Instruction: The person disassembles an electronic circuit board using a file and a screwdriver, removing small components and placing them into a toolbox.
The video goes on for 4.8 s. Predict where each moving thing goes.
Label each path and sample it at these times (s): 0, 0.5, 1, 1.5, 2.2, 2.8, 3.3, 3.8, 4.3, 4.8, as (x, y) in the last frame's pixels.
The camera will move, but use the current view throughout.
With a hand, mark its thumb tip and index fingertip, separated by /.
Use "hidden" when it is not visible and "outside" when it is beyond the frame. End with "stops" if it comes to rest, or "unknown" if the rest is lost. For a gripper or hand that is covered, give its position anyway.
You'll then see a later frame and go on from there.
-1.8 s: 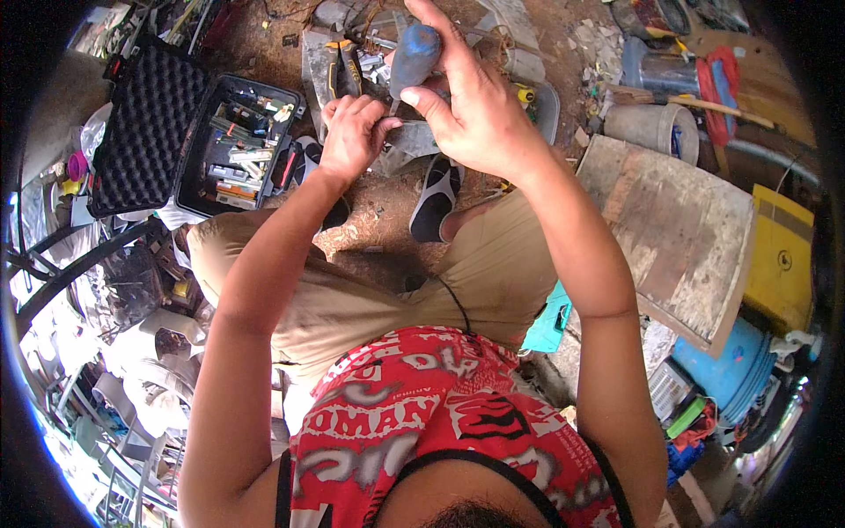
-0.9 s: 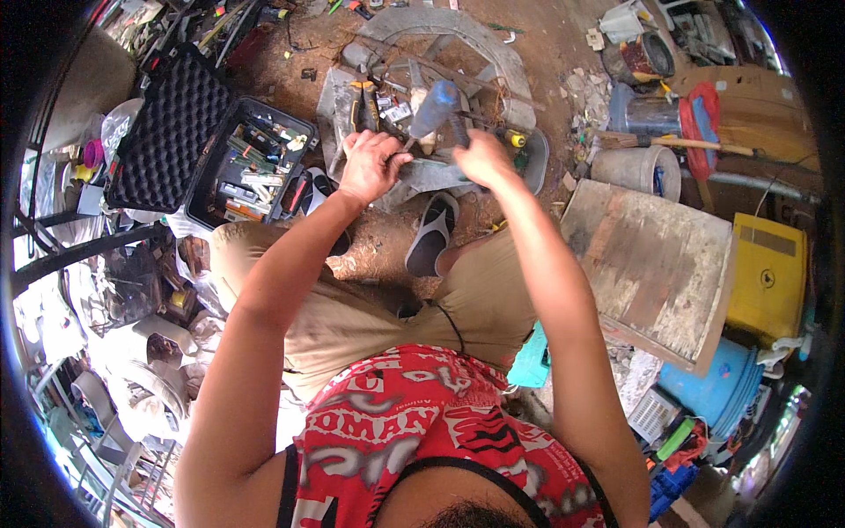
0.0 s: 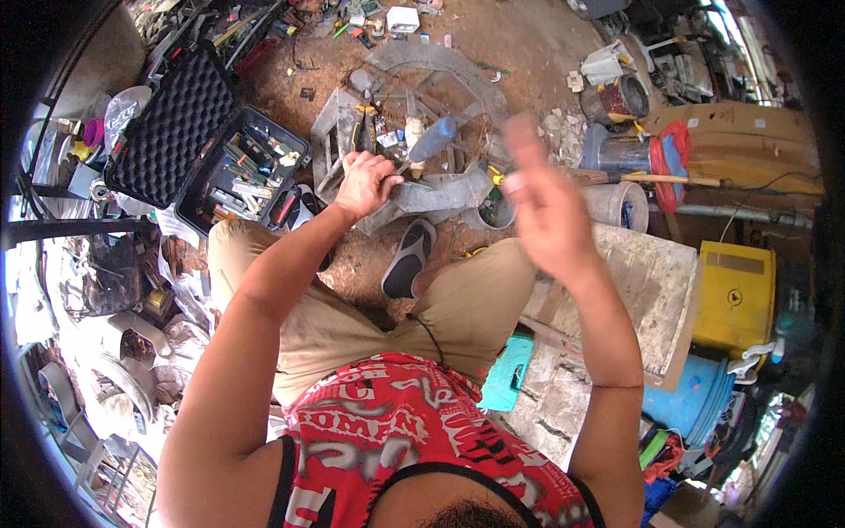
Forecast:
blue-handled screwdriver: (430, 141) (429, 143) (432, 132) (426, 145) (427, 148) (433, 144) (431, 148) (428, 145) (443, 160) (494, 191)
steel chisel with green hand guard: (462, 135) (467, 131) (537, 117) (529, 117) (597, 139) (528, 135) (476, 153) (535, 150) (481, 130) (549, 213)
right hand: (538, 165)/(556, 111) (497, 191)/(497, 140) (530, 171)/(543, 125) (540, 171)/(548, 119) (563, 180)/(584, 122) (522, 180)/(544, 132) (504, 208)/(506, 157) (518, 192)/(534, 147) (438, 161)/(447, 143) (535, 197)/(524, 191)

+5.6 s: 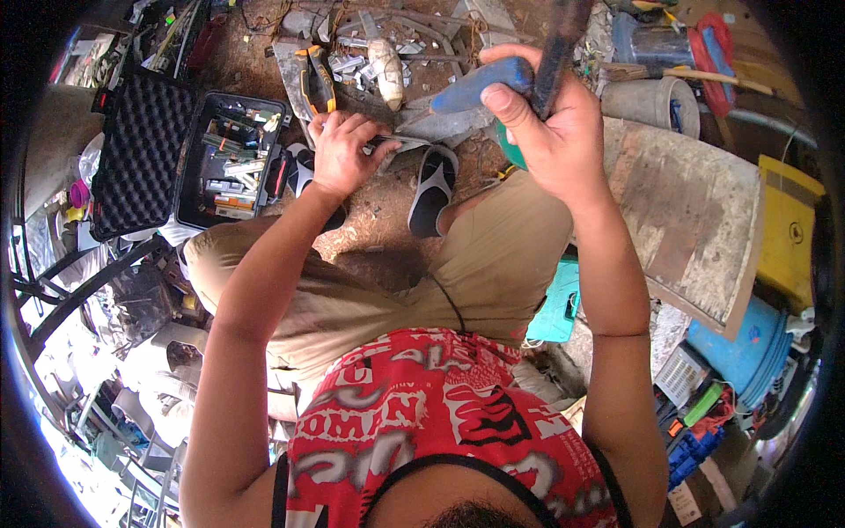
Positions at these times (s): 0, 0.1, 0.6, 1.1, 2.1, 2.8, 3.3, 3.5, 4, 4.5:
blue-handled screwdriver: (469, 92) (466, 91) (452, 94) (440, 96) (432, 78) (441, 81) (441, 79) (446, 84) (452, 87) (473, 82)
steel chisel with green hand guard: (552, 66) (542, 68) (517, 67) (496, 60) (480, 46) (587, 34) (760, 107) (496, 72) (517, 65) (530, 66)
green RAM circuit board: (399, 140) (398, 143) (401, 137) (401, 135) (406, 128) (409, 129) (411, 125) stops
left hand: (394, 147)/(379, 134) (392, 150)/(381, 138) (395, 144)/(381, 131) (399, 141)/(383, 130) (408, 134)/(392, 120) (408, 129)/(390, 123) (409, 125)/(389, 122) (412, 129)/(393, 123) (414, 126)/(394, 121) (416, 120)/(394, 116)
right hand: (482, 92)/(487, 61) (473, 92)/(480, 56) (452, 102)/(461, 67) (438, 109)/(450, 73) (427, 89)/(444, 51) (570, 83)/(574, 13) (699, 99)/(723, 38) (575, 129)/(581, 62) (543, 148)/(549, 75) (559, 144)/(578, 68)

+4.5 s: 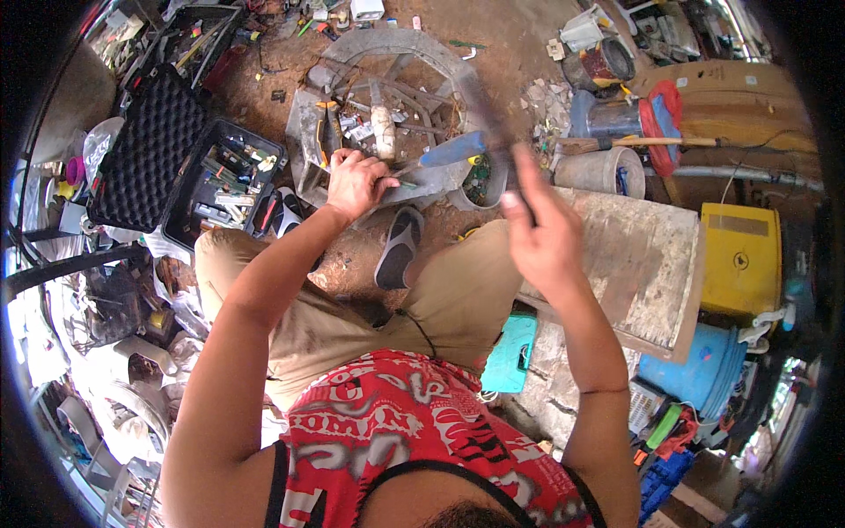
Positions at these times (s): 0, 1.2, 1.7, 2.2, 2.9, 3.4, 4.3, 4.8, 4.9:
blue-handled screwdriver: (448, 152) (437, 162) (442, 210) (447, 232) (497, 322) (594, 316) (411, 191) (419, 151) (420, 151)
steel chisel with green hand guard: (496, 140) (471, 127) (495, 206) (490, 243) (580, 358) (631, 364) (439, 170) (408, 165) (411, 167)
green RAM circuit board: (400, 183) (398, 184) (336, 186) (363, 185) (350, 200) (350, 203) (337, 242) (316, 234) (321, 233)
silver metal heat spreader strip: hidden hidden hidden hidden (350, 194) (349, 198) (337, 229) (315, 223) (320, 222)
left hand: (399, 179)/(382, 174) (393, 186)/(377, 179) (355, 193)/(326, 186) (363, 180)/(338, 181) (339, 195)/(336, 176) (320, 197)/(328, 171) (316, 239)/(318, 192) (298, 231)/(296, 188) (302, 230)/(301, 185)
right hand: (512, 192)/(527, 141) (428, 168)/(440, 137) (438, 225)/(447, 204) (430, 254)/(442, 227) (493, 341)/(521, 307) (617, 351)/(622, 317) (424, 197)/(430, 177) (406, 191)/(416, 161) (406, 191)/(419, 159)

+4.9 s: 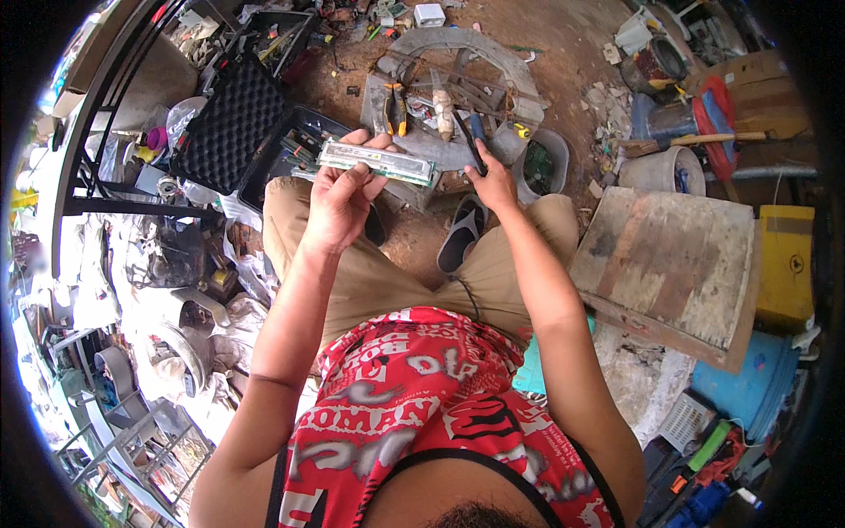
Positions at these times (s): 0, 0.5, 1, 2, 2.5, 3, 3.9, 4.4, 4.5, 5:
steel chisel with green hand guard: (470, 143) (461, 139) (491, 164) stops
green RAM circuit board: (378, 170) (368, 164) (386, 180) (406, 208) (405, 207) (403, 203) (401, 211) (413, 201) (413, 201) (421, 200)
silver metal heat spreader strip: (378, 161) (368, 157) (388, 173) (407, 201) (410, 201) (405, 198) (412, 191) (425, 184) (426, 183) (442, 173)
left hand: (361, 163)/(364, 132) (351, 156)/(355, 136) (379, 175)/(380, 149) (428, 221)/(425, 182) (436, 237)/(431, 191) (431, 228)/(425, 194) (423, 226)/(425, 192) (424, 215)/(430, 164) (423, 216)/(430, 166) (429, 207)/(447, 185)
right hand: (468, 168)/(479, 140) (461, 171)/(470, 141) (433, 171)/(435, 145) (444, 233)/(445, 215) (446, 245)/(438, 214) (447, 244)/(438, 219) (452, 222)/(449, 213) (456, 223)/(453, 187) (461, 229)/(453, 181) (488, 183)/(467, 172)

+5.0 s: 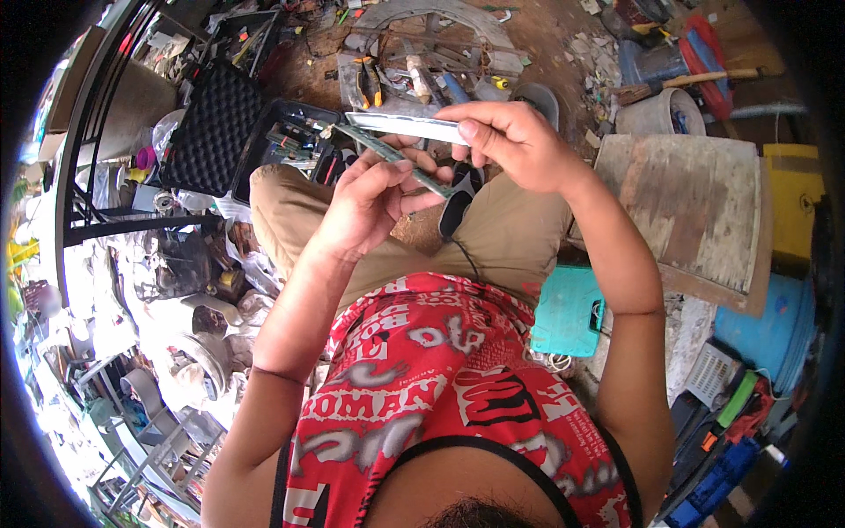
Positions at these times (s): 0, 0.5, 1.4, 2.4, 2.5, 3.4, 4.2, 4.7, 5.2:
green RAM circuit board: (393, 158) (405, 182) (365, 151) (360, 165) (361, 161) (382, 139) (555, 209) hidden hidden
silver metal heat spreader strip: (409, 127) (424, 121) (404, 151) (471, 74) (462, 60) hidden hidden hidden hidden
left hand: (401, 163)/(419, 140) (399, 188)/(431, 159) (362, 144)/(389, 136) (342, 149)/(363, 136) (339, 148)/(364, 132) (355, 126)/(377, 104) (331, 162)/(344, 147) (339, 153)/(352, 136) (183, 170)/(188, 154)
right hand: (458, 129)/(438, 123) (473, 108)/(468, 103) (444, 201)/(438, 171) (486, 77)/(474, 80) (471, 59)/(462, 63) (446, 161)/(436, 145) (557, 216)/(555, 219) (530, 171)/(530, 174) (512, 290)/(515, 285)

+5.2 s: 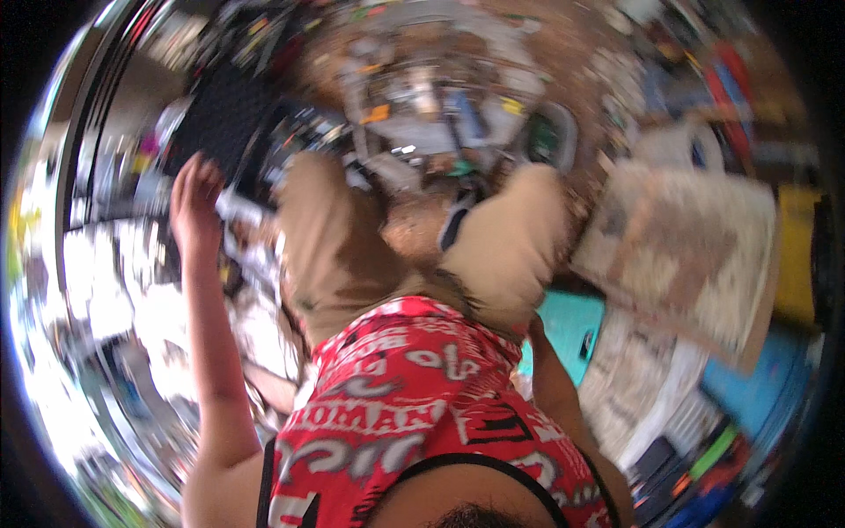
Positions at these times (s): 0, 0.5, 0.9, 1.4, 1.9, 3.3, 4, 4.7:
RAM stick with metal cover: hidden hidden hidden hidden hidden (298, 208) (413, 120) (427, 141)
left hand: (191, 175)/(198, 158) (300, 197)/(303, 198) (294, 188)/(287, 191) (299, 189)/(295, 183) (329, 186)/(329, 189) (290, 197)/(293, 195) (386, 136)/(387, 123) (407, 147)/(413, 136)
right hand: (513, 312)/(517, 308) (602, 241)/(606, 236) (596, 281)/(601, 278) (601, 288)/(605, 287) (605, 291)/(607, 291) (626, 272)/(624, 270) (464, 143)/(469, 114) (470, 159)/(477, 138)

